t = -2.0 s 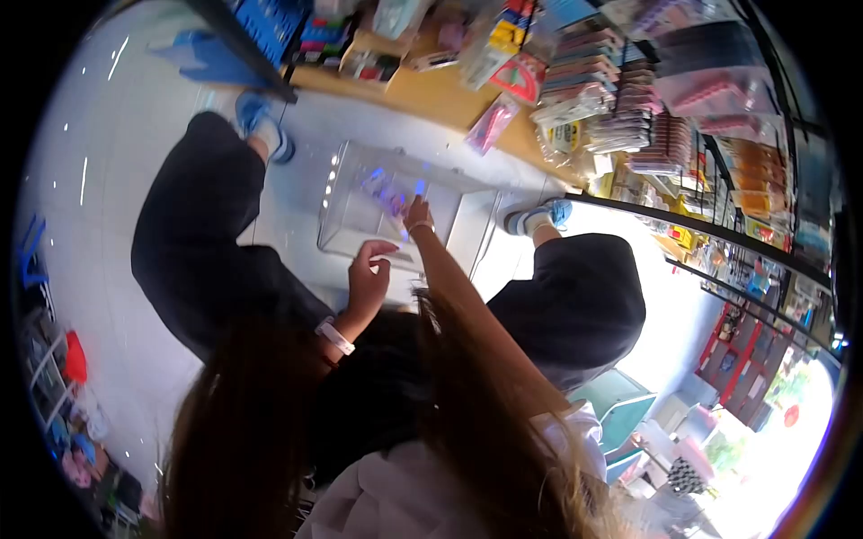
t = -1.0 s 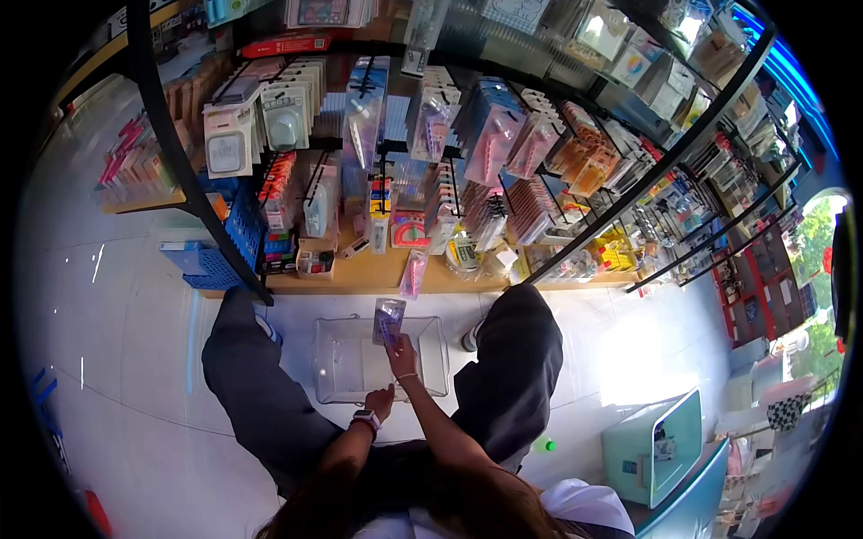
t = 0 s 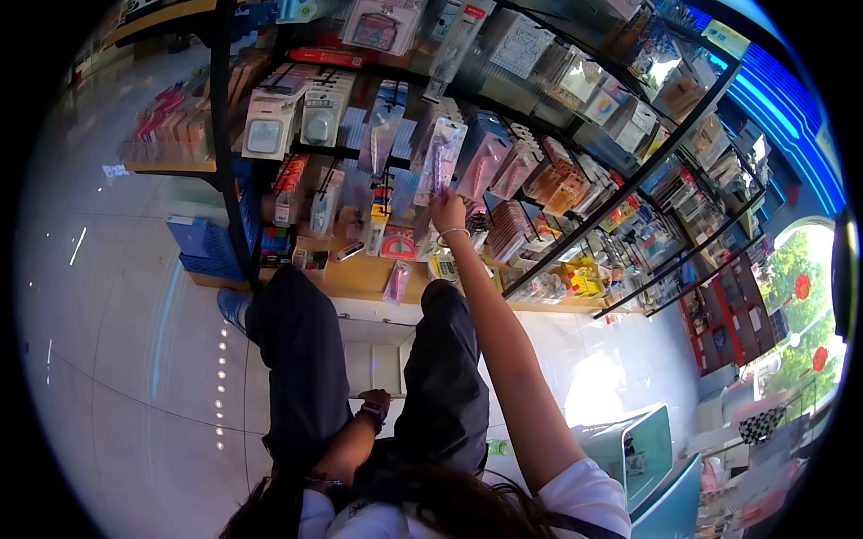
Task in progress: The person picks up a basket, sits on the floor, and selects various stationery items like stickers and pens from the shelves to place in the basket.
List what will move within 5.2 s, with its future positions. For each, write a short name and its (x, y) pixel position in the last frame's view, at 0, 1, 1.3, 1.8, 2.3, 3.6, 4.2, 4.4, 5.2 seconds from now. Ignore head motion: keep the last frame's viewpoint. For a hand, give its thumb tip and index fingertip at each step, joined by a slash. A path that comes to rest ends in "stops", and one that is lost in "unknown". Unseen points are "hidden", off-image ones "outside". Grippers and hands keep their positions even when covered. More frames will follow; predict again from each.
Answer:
clear plastic shopping basket: (372, 360) (374, 361) (364, 358) (366, 360) (376, 370) (367, 381) (359, 377) (370, 386) (375, 392)
left hand: (383, 396)/(381, 397) (376, 397)/(375, 396) (359, 398)/(357, 398) (359, 404)/(356, 403) (365, 417)/(363, 410) (392, 407)/(390, 396) (388, 395)/(397, 375) (369, 382)/(348, 361) (370, 364)/(380, 364)
right hand: (433, 190)/(441, 193) (439, 188)/(457, 183) (422, 348)/(444, 338) (425, 377)/(423, 379) (365, 374)/(364, 381) (366, 368)/(371, 372) (377, 344)/(375, 344) (385, 347)/(380, 349) (372, 357)/(368, 362)

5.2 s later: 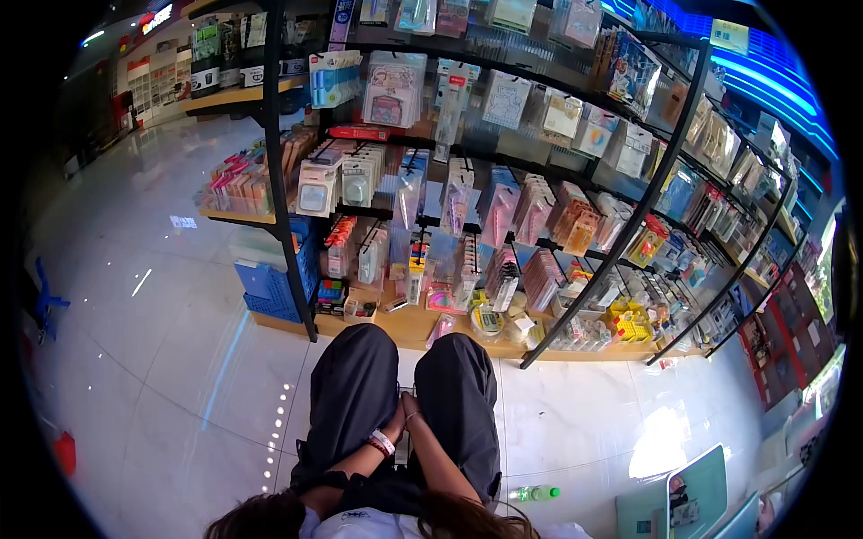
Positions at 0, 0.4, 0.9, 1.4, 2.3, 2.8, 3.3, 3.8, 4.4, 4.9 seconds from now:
left hand: (400, 394)/(411, 397) (392, 388)/(402, 391) (394, 384)/(401, 389) (394, 387)/(402, 393) (399, 393)/(405, 395) (401, 397)/(397, 401) (393, 416)/(389, 411) (393, 416)/(390, 409) (394, 414)/(391, 410) (405, 416)/(398, 411)

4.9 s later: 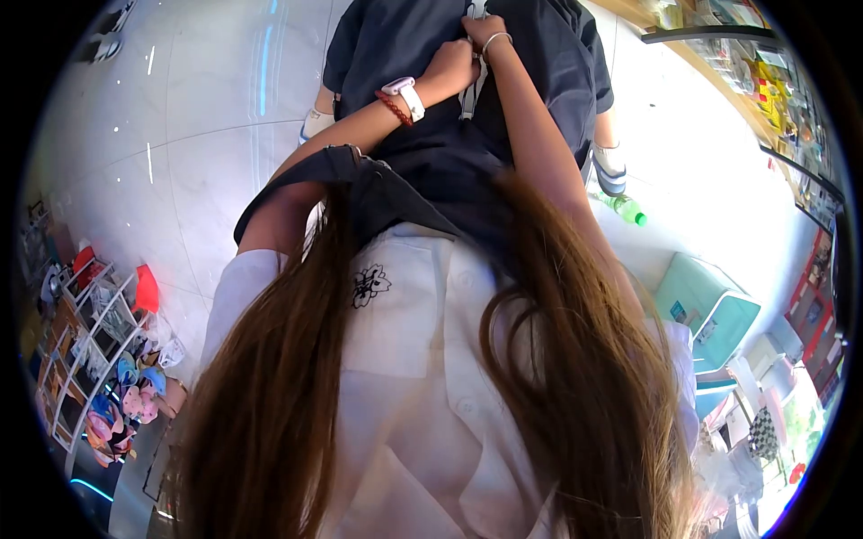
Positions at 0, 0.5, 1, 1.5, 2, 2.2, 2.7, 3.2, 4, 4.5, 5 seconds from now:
clear plastic shopping basket: (472, 84) (474, 77) (473, 86) (473, 90) (479, 92) (481, 81) (473, 107) (472, 98) (466, 97) (466, 97) (467, 89)
left hand: (479, 59)/(468, 50) (484, 53)/(468, 51) (491, 52)/(493, 55) (486, 65)/(481, 67) (488, 61)/(477, 65) (490, 61)/(477, 64) (492, 64)/(482, 62) (498, 59)/(490, 56) (496, 58)/(482, 54) (487, 60)/(475, 60) (489, 47)/(481, 46)
right hand: (461, 15)/(470, 23) (465, 8)/(480, 26) (464, 28)/(476, 39) (455, 39)/(466, 52) (460, 33)/(470, 49) (461, 30)/(477, 44) (465, 36)/(471, 51) (467, 30)/(477, 41) (464, 32)/(473, 39) (460, 34)/(467, 42) (458, 38)/(469, 45)

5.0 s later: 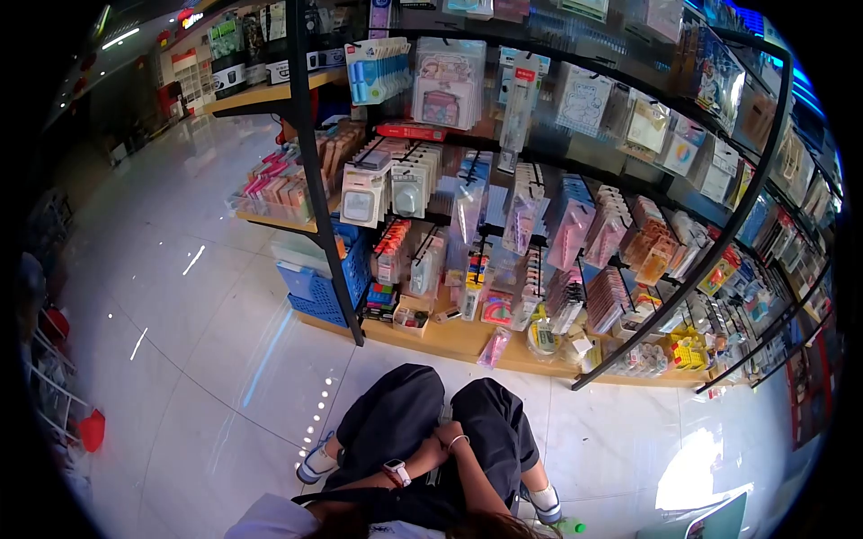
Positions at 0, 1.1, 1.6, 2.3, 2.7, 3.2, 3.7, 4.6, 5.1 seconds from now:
clear plastic shopping basket: (436, 465) (440, 464) (439, 466) (428, 438) (429, 436) (428, 433) (428, 419) stops
left hand: (452, 440)/(447, 439) (453, 438)/(450, 435) (450, 440)/(446, 439) (382, 409)/(379, 406) (374, 412)/(368, 410) (368, 416)/(365, 412) (369, 417)/(360, 410) (369, 383)/(367, 386) (440, 390)/(442, 388)
right hand: (434, 428)/(441, 431) (437, 424)/(442, 430) (436, 423)/(442, 429) (487, 413)/(491, 412) (486, 428)/(497, 434) (479, 442)/(484, 433) (409, 421)/(421, 402) (293, 473)/(277, 454) outside

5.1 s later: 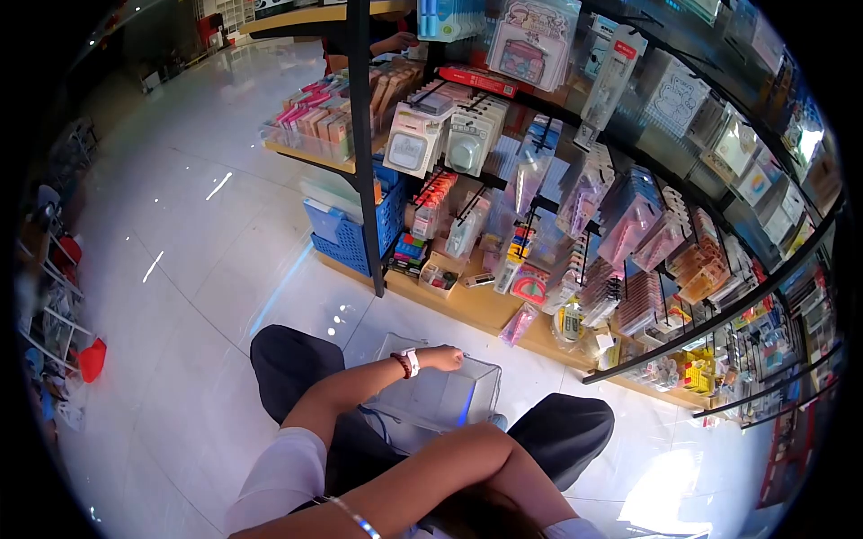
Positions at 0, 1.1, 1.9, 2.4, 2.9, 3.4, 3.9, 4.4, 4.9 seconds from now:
blue stationery blister pack: (438, 16) (438, 16) (438, 16) (438, 16) (438, 16) (438, 16) (438, 16) outside outside
left hand: (457, 361)/(460, 359) (383, 363)/(374, 364) (382, 363)/(374, 363) (383, 364)/(374, 363) (381, 365)/(373, 364) (427, 314)/(423, 303) (464, 34)/(417, 27) (446, 18)/(411, 28) outside
right hand: outside (484, 400)/(496, 401) (487, 394)/(504, 392) (495, 397)/(495, 398) (495, 408)/(495, 409) (489, 400)/(508, 398) (492, 382)/(521, 379) (492, 387)/(520, 378) (466, 382)/(475, 369)

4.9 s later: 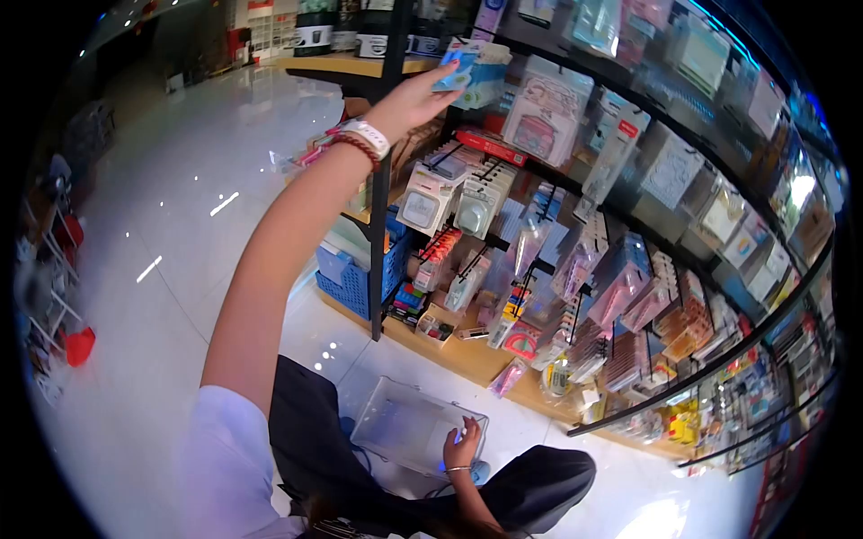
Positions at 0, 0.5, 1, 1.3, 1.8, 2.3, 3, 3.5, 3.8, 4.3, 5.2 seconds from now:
blue stationery blister pack: (457, 66) (453, 70) (488, 226) (463, 389) (434, 437) stops
blue stationery blister pack: hidden hidden (467, 74) (467, 74) (467, 74) (467, 74) (451, 60) (469, 354) (434, 434) (413, 426) (405, 414)
left hand: (448, 66)/(457, 67) (437, 83)/(443, 75) (451, 252)/(459, 244) (446, 402)/(447, 399) (418, 448)/(414, 446) (505, 148)/(474, 125) (462, 82)/(422, 75) (470, 376)/(458, 353) (437, 450)/(427, 434) (419, 450)/(419, 442) (469, 188)/(459, 178)
right hand: (455, 428)/(465, 417) (469, 439)/(476, 428) (466, 397)/(463, 386) (469, 407)/(459, 402) (429, 440)/(431, 440) (451, 424)/(466, 414) (481, 430)/(486, 417) (464, 385)/(490, 365) (440, 435)/(443, 439) (446, 445)/(466, 448) (537, 282)/(565, 257)

